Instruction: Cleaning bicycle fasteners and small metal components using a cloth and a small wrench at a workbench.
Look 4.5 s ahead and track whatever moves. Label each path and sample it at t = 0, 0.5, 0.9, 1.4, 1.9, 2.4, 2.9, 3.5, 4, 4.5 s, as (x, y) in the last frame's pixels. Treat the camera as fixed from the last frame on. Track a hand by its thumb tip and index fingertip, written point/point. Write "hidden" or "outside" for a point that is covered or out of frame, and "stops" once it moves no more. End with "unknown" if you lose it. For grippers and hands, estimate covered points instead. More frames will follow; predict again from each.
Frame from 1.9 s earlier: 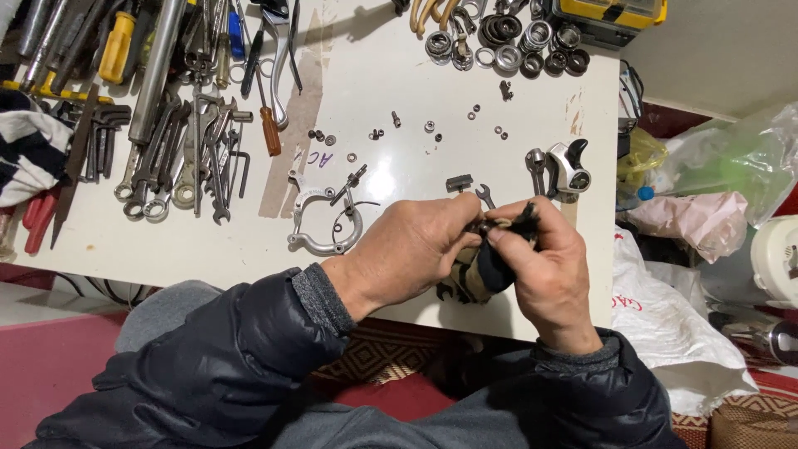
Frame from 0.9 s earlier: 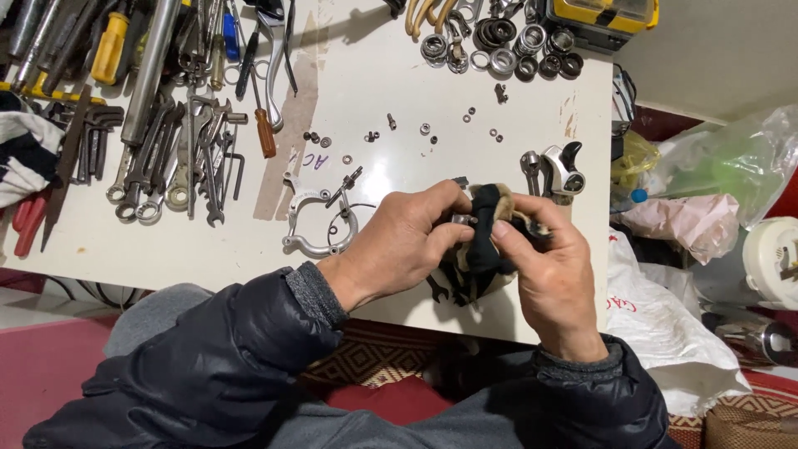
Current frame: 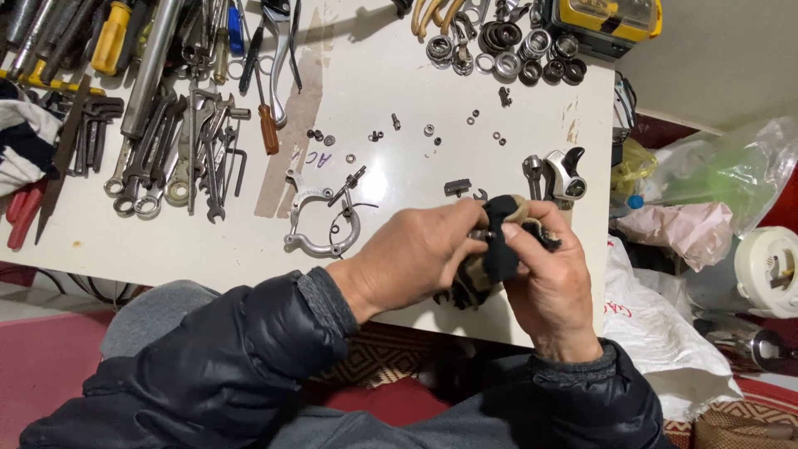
small metal brake pad holder: (481, 233) (485, 232) (494, 244) (496, 243) (483, 226) (475, 224) (474, 224) (487, 239) (487, 239) (483, 220)
left hand: (488, 239)/(484, 229) (489, 237)/(489, 226) (490, 244)/(489, 247) (491, 245)/(496, 246) (490, 241)/(482, 219) (480, 232)/(474, 217) (480, 235)/(472, 222) (486, 247)/(479, 235) (483, 245)/(477, 241) (486, 227)/(483, 213)
right hand: (504, 226)/(511, 215) (512, 222)/(516, 215) (515, 221)/(515, 217) (521, 219)/(522, 217) (536, 210)/(540, 208) (498, 228)/(501, 218) (499, 230)/(504, 224) (512, 225)/(515, 222) (510, 220)/(514, 215) (535, 204)/(543, 197)

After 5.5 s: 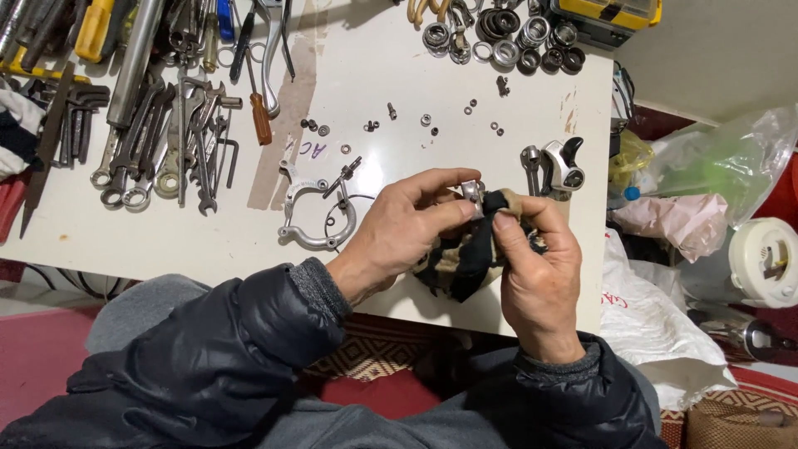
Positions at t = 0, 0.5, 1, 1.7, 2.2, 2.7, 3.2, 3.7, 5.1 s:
small metal brake pad holder: (470, 192) (481, 201) (483, 206) (476, 205) (475, 220) (479, 232) (474, 225) (481, 230) (476, 222)
left hand: (472, 205)/(474, 175) (475, 210)/(482, 180) (478, 213)/(485, 189) (469, 212)/(471, 186) (469, 217)/(472, 227) (469, 228)/(483, 233) (464, 212)/(479, 220) (471, 214)/(479, 238) (467, 207)/(476, 230)

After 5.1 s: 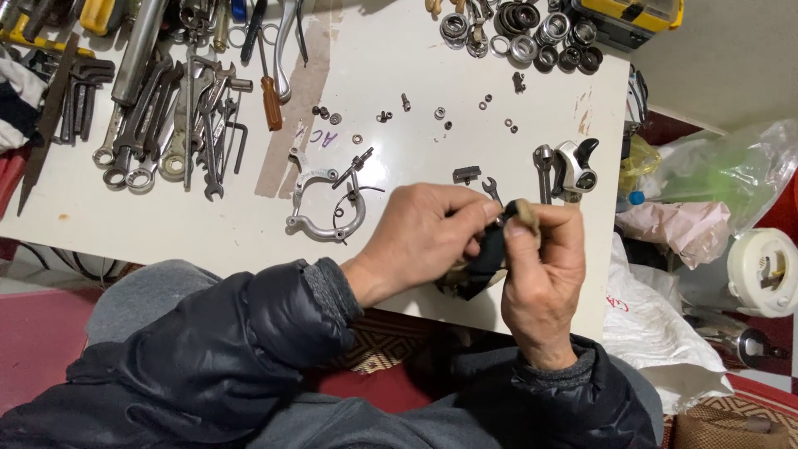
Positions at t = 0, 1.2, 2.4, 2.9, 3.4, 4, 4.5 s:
black and tan patterned cloth: (484, 257) (482, 253) (486, 271) (485, 277) (480, 273) (488, 278) (485, 278)
small metal brake pad holder: (496, 221) (489, 205) (491, 223) (497, 228) (490, 226) (497, 232) (494, 232)
left hand: (488, 204)/(496, 229) (490, 185)/(494, 194) (498, 194)/(497, 201) (504, 206)/(502, 213) (500, 199)/(498, 211) (505, 211)/(500, 217) (501, 209)/(499, 215)
right hand: (518, 217)/(520, 214) (515, 220)/(514, 207) (500, 226)/(502, 225) (505, 232)/(512, 226) (502, 229)/(504, 224) (506, 227)/(508, 229) (500, 232)/(504, 233)

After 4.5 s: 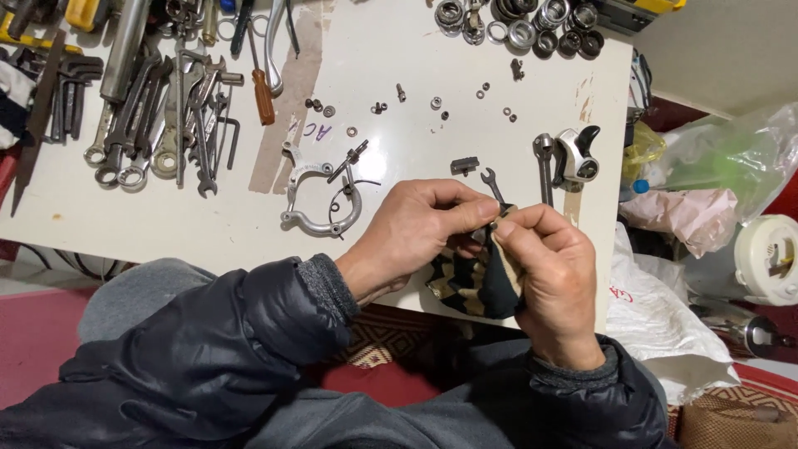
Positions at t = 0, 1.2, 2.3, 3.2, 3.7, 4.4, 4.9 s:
black and tan patterned cloth: (481, 272) (487, 244) (489, 247) (471, 250) (475, 248) (488, 236) (482, 245)
small metal brake pad holder: (490, 224) (490, 199) (482, 220) (488, 197) (490, 192) (473, 184) (488, 198)
left hand: (496, 200)/(495, 206) (493, 198)/(498, 186) (483, 207)/(497, 196) (477, 191)/(491, 174) (471, 195)/(488, 170) (463, 178)/(476, 162) (482, 207)/(491, 188)
right hand: (497, 224)/(500, 225) (511, 216)/(525, 197) (505, 204)/(512, 197) (481, 214)/(489, 214) (499, 207)/(504, 208) (541, 193)/(552, 190) (501, 191)/(509, 183)

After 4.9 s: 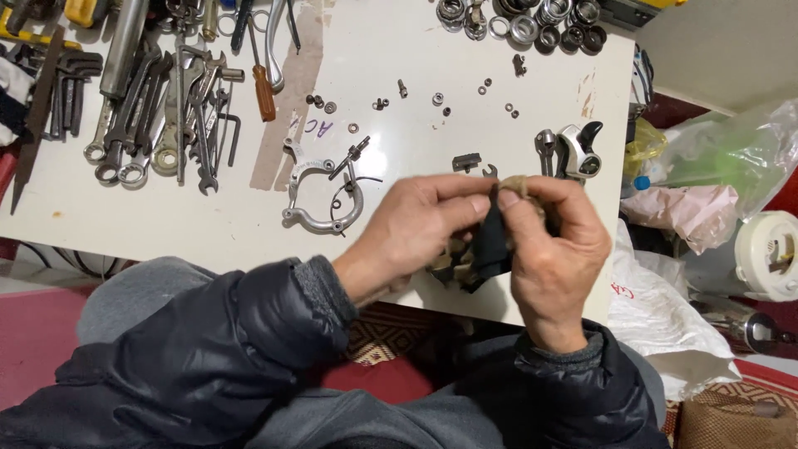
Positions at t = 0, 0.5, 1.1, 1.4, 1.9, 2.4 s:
small metal brake pad holder: (493, 195) (493, 199) (482, 193) (482, 189) (475, 184) (487, 205)
left hand: (487, 203)/(495, 184) (485, 195)/(496, 174) (476, 183)/(486, 172) (474, 177)/(481, 174) (469, 173)/(476, 163) (490, 191)/(490, 177)
right hand: (506, 187)/(514, 179) (512, 181)/(519, 173) (536, 183)/(535, 171) (495, 206)/(498, 181) (548, 184)/(564, 177) (509, 193)/(515, 181)

